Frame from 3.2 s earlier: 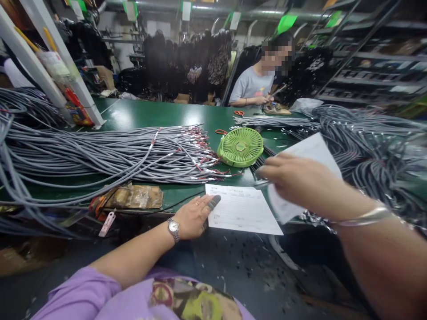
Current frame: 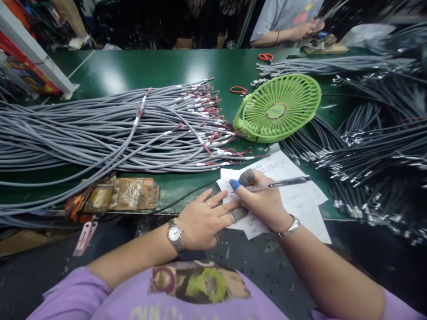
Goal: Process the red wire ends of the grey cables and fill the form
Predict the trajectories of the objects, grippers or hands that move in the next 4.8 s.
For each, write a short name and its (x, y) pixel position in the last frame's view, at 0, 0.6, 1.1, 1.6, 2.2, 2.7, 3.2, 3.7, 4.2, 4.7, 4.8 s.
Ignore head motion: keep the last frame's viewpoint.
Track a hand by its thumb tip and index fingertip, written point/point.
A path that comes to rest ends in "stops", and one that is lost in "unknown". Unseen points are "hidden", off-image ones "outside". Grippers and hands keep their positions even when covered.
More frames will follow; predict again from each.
left hand: (216, 231)/(240, 216) (215, 231)/(234, 220) (215, 230)/(233, 220) (217, 231)/(237, 216) (217, 230)/(232, 219) (217, 230)/(233, 218) (215, 230)/(233, 218) (215, 230)/(232, 218) (214, 231)/(232, 219) (214, 230)/(236, 216) (214, 230)/(237, 215)

